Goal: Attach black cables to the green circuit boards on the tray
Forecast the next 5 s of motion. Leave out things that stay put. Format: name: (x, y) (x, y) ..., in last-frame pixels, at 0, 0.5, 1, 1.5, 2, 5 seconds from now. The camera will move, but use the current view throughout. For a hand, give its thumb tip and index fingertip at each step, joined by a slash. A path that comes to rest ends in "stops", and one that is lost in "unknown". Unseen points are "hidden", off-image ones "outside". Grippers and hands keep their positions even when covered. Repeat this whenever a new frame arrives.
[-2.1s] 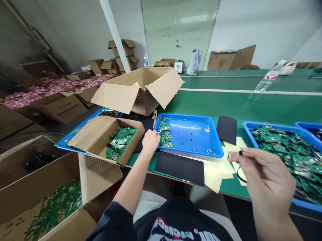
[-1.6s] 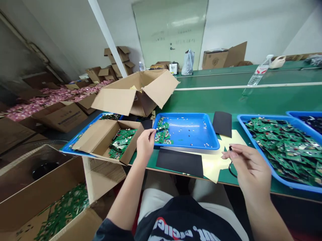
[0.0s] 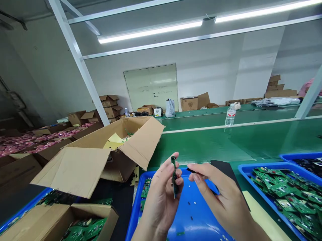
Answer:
green circuit board: (174, 177) (185, 185) (185, 183) (185, 184) (185, 183) hidden
black flat cable strip: (194, 172) (198, 174) (203, 177) (203, 177) (201, 176) hidden
left hand: (173, 162)/(174, 155) (189, 171)/(193, 164) (189, 172)/(197, 166) (189, 171)/(196, 163) (189, 170)/(197, 167) unknown
right hand: (198, 177)/(188, 171) (200, 177)/(184, 168) (198, 178)/(186, 156) stops

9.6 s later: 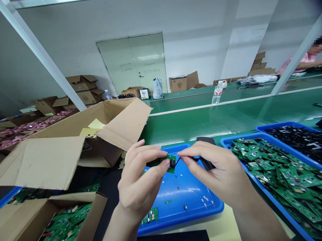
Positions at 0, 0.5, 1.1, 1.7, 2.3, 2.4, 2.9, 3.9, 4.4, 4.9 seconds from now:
green circuit board: (164, 163) (174, 171) (172, 172) (182, 164) (178, 168) (180, 171) (182, 173) (166, 157) (158, 153) (176, 168)
black flat cable strip: (196, 159) (199, 164) (209, 174) (209, 163) (208, 160) (209, 159) (203, 156) (195, 184) (186, 193) (200, 197)
left hand: (161, 164)/(168, 172) (170, 173)/(176, 183) (185, 182)/(170, 169) (181, 167)/(181, 149) (174, 165)/(176, 149) (175, 166)/(179, 152) (182, 175)/(182, 169) (163, 160)/(165, 150) (163, 163)/(171, 162) (175, 174)/(175, 160)
right hand: (185, 158)/(178, 162) (188, 165)/(182, 170) (182, 174)/(180, 181) (187, 158)/(184, 162) (192, 155)/(185, 156) (194, 153)/(188, 158) (197, 151)/(189, 156) unknown

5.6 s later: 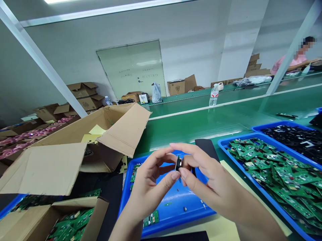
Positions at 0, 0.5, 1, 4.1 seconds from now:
green circuit board: (178, 165) (184, 171) (186, 176) hidden
left hand: (178, 173)/(177, 154) (183, 171)/(193, 159) (183, 171)/(191, 160) unknown
right hand: (183, 172)/(168, 149) (188, 169)/(174, 145) (190, 169)/(174, 147) (292, 156)/(298, 155)

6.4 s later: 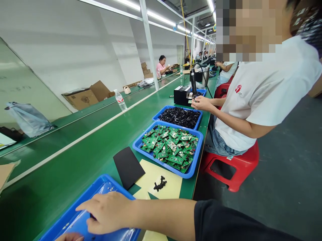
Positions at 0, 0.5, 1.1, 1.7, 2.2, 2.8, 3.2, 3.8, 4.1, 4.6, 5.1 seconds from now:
black flat cable strip: (93, 216) (87, 215) (85, 224) (95, 222) (97, 223) (77, 239) outside outside outside outside outside
right hand: (84, 224)/(75, 209) (74, 240)/(75, 195) outside/(74, 201) (99, 237)/(89, 197) (102, 234)/(90, 197) outside/(74, 225) (89, 238)/(74, 217) (88, 240)/(66, 228) (82, 240)/(81, 239) outside (90, 236)/outside

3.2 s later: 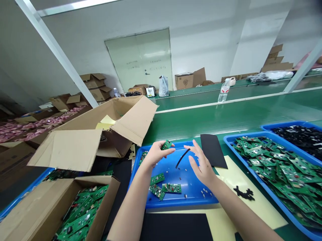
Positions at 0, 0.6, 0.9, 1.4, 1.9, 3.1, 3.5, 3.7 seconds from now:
black flat cable strip: (182, 158) (177, 165) (183, 162) (188, 159) (192, 161) stops
green circuit board: (167, 146) (178, 152) (177, 150) (176, 149) (175, 151) (181, 157) stops
left hand: (177, 151)/(175, 149) (187, 156)/(178, 158) (188, 154)/(184, 154) (188, 155)/(183, 158) (181, 148)/(182, 149) (187, 151)/(190, 154) (186, 150)/(189, 155) (186, 149)/(187, 155)
right hand: (191, 158)/(194, 141) (189, 158)/(189, 142) (189, 155)/(184, 154) (189, 157)/(189, 166) (192, 157)/(192, 163) (192, 158)/(194, 167) stops

